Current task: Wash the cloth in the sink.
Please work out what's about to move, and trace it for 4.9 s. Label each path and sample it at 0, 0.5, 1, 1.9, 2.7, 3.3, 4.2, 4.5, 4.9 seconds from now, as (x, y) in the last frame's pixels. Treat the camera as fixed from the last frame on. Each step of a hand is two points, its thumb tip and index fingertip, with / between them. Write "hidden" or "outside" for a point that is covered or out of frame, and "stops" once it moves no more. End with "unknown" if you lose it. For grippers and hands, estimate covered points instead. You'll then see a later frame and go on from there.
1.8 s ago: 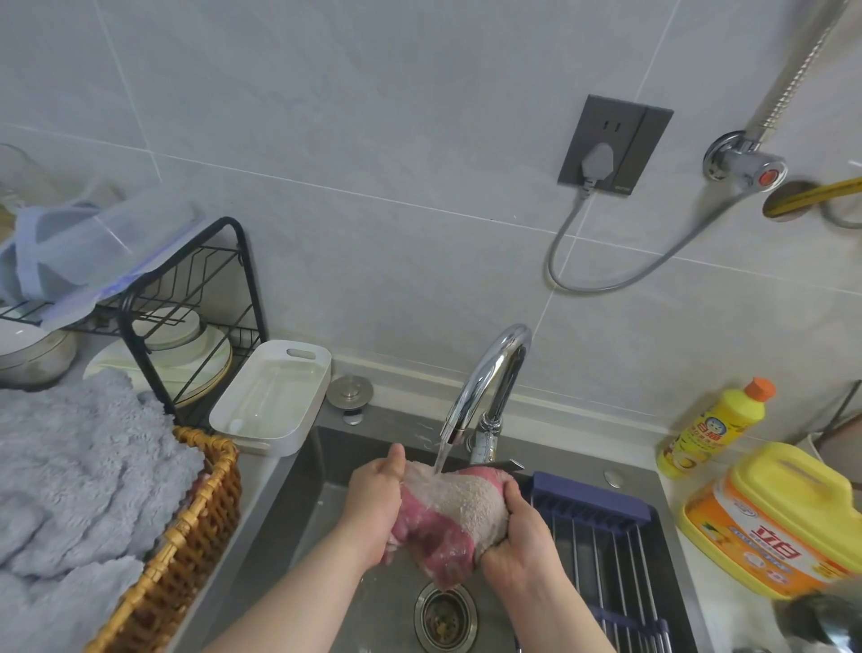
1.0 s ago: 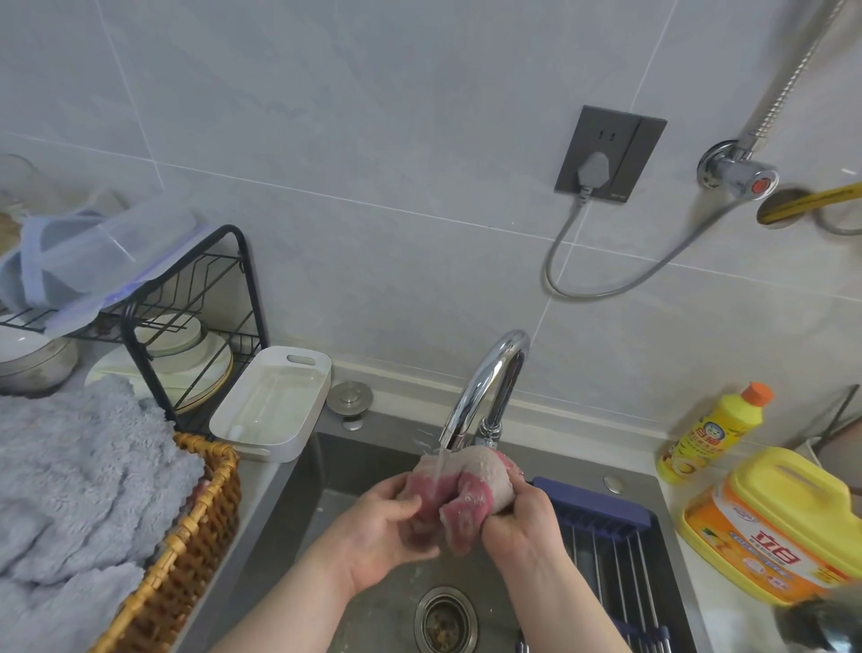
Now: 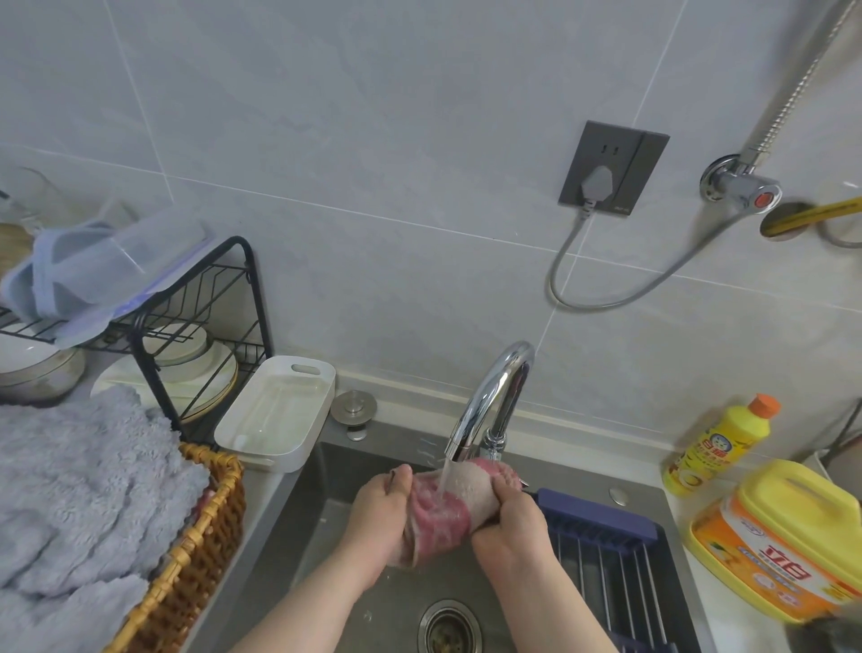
pink and white striped cloth: (448, 506) (431, 539) (430, 551) (400, 536) (401, 551) (432, 545) (417, 522) (430, 521) (431, 533)
left hand: (403, 463)/(415, 489) (456, 502)/(447, 464) (427, 494)/(439, 495) (417, 499)/(410, 495) (374, 490)/(400, 506) (411, 493)/(419, 500) (425, 495)/(426, 491) (433, 521)/(438, 503) (430, 529)/(435, 489)
right hand: (483, 478)/(481, 476) (449, 489)/(428, 477) (442, 488)/(433, 479) (428, 536)/(419, 507) (429, 480)/(417, 495) (466, 483)/(454, 510) (409, 526)/(424, 494) (480, 477)/(463, 524) (465, 478)/(425, 497)

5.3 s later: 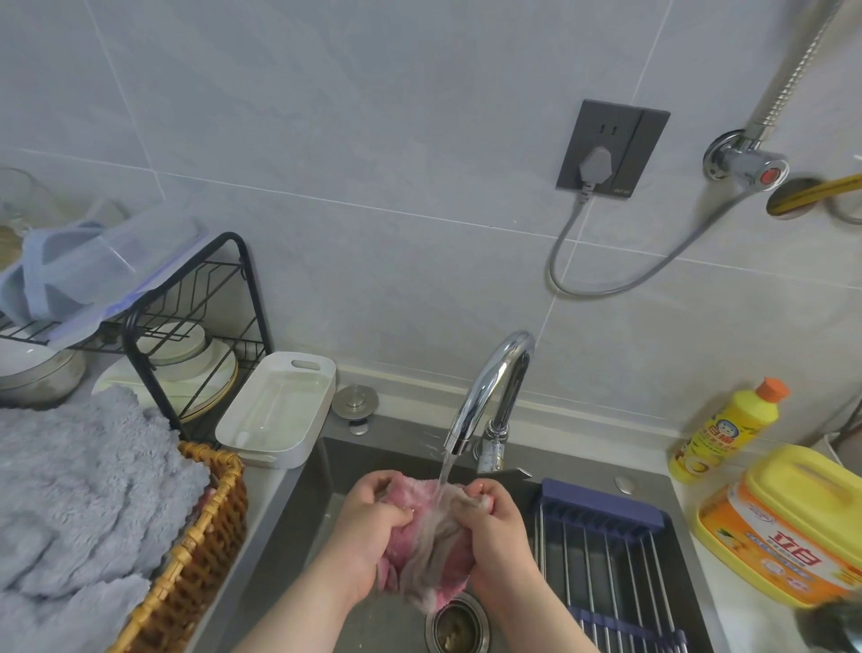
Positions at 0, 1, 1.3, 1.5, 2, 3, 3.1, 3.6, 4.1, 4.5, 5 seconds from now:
pink and white striped cloth: (428, 539) (443, 554) (425, 539) (426, 547) (426, 549) (415, 565) (420, 573) (422, 554) (471, 493) (489, 485) (507, 506)
left hand: (411, 516)/(408, 484) (437, 505)/(433, 496) (430, 489)/(431, 481) (431, 490)/(430, 481) (436, 498)/(435, 490) (374, 491)/(370, 482) (370, 468)/(370, 468) (403, 464)/(373, 471) (442, 523)/(421, 443) (483, 563)/(471, 519) (444, 527)/(472, 505)
right hand: (452, 512)/(460, 500) (485, 466)/(464, 508) (520, 477)/(531, 473) (530, 475)/(526, 467) (536, 463)/(540, 449) (473, 510)/(477, 522) (464, 516)/(478, 525) (468, 505)/(454, 518) (531, 412)/(481, 413) (557, 452)/(511, 403) (495, 454)/(472, 471)

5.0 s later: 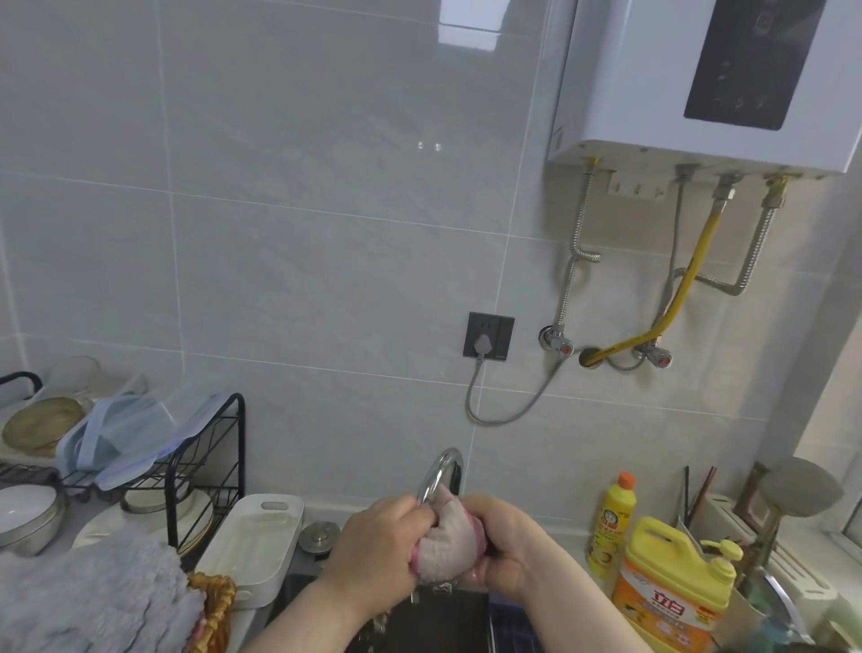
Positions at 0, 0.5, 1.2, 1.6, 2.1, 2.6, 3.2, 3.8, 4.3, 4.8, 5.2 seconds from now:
pink and white striped cloth: (446, 541) (421, 540) (431, 512) (438, 549) (409, 557) (421, 544) (416, 533) (427, 559) (412, 549) (413, 526) (418, 549)
left hand: (411, 560)/(426, 543) (423, 580)/(451, 549) (425, 555)/(434, 518) (408, 543)/(419, 525) (420, 559)/(414, 571) (408, 564)/(397, 550) (432, 568)/(408, 571) (382, 580)/(401, 553) (404, 579)/(396, 571) (411, 558)/(394, 558) (365, 554)/(381, 553)
right hand: (437, 510)/(425, 525) (448, 495)/(443, 464) (453, 485)/(440, 467) (444, 518)/(427, 530) (447, 548)/(405, 530) (464, 487)/(416, 549) (433, 511)/(425, 503) (425, 495)/(402, 533) (434, 515)/(439, 511) (427, 485)/(420, 477) (423, 496)/(395, 532)

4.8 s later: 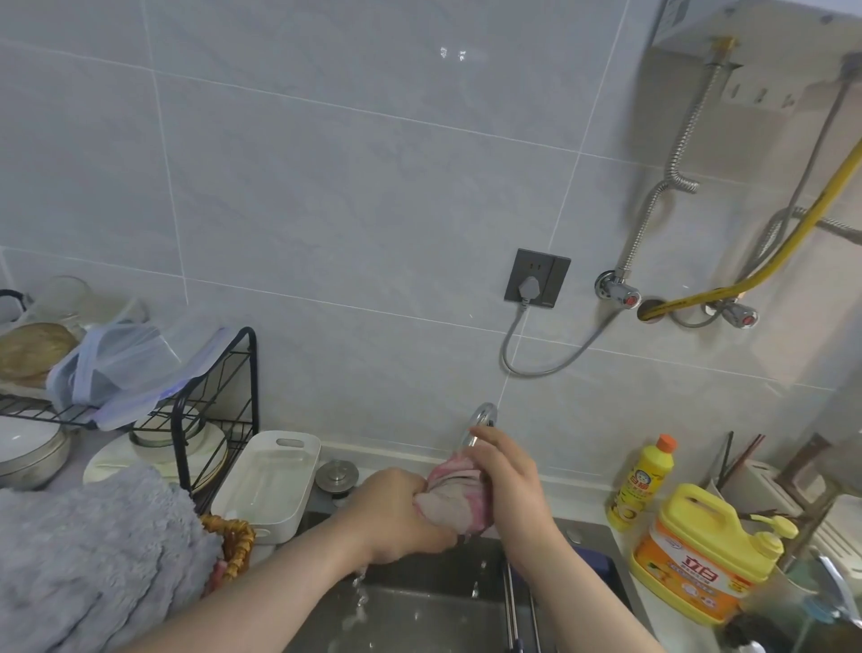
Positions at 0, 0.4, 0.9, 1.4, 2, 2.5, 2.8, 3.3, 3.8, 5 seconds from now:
pink and white striped cloth: (455, 495) (458, 518) (448, 512) (434, 516) (433, 530) (429, 512) (424, 504) (416, 504) (424, 524) (417, 555)
left hand: (453, 531)/(433, 529) (398, 519)/(416, 520) (426, 528)/(423, 524) (450, 566)/(448, 552) (394, 518)/(409, 505) (419, 551)/(405, 545) (406, 560)/(406, 548) (390, 497)/(364, 498) (381, 545)/(390, 527) (416, 616)/(421, 595)
right hand: (471, 450)/(462, 440) (463, 460)/(431, 497) (475, 483)/(476, 487) (459, 479)/(457, 488) (422, 489)/(414, 506) (448, 486)/(446, 492) (441, 471)/(432, 477) (460, 462)/(449, 461) (424, 500)/(446, 493) (410, 512)/(417, 494)

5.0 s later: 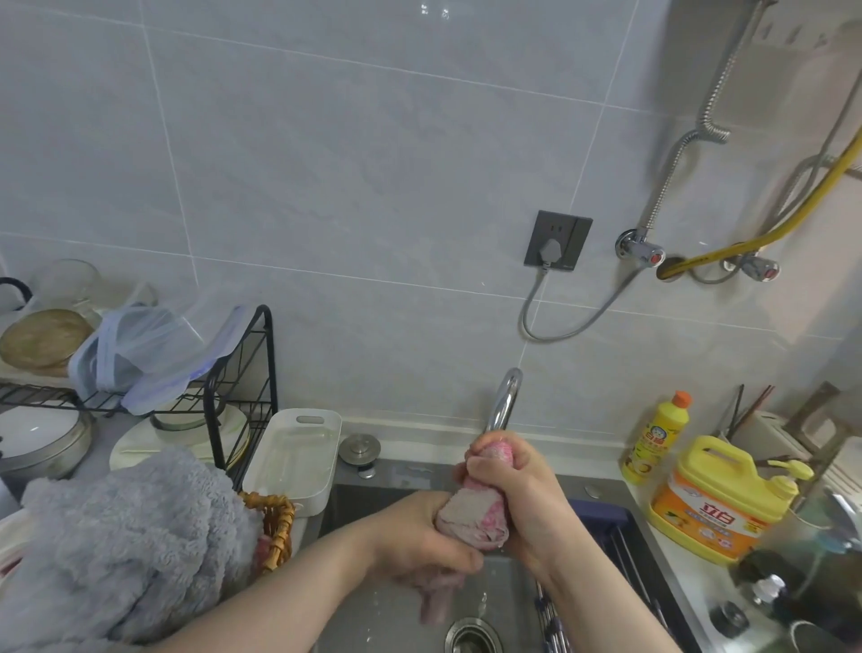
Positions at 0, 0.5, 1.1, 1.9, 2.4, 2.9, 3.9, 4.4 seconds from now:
pink and white striped cloth: (474, 514) (496, 507) (631, 590) outside outside outside outside outside
left hand: (481, 570)/(479, 552) (516, 549)/(475, 513) (595, 526)/(575, 500) (834, 546)/(845, 528) outside outside outside/(816, 538) outside
right hand: (462, 475)/(468, 457) (525, 502)/(514, 492) (668, 517)/(694, 486) outside outside outside outside outside

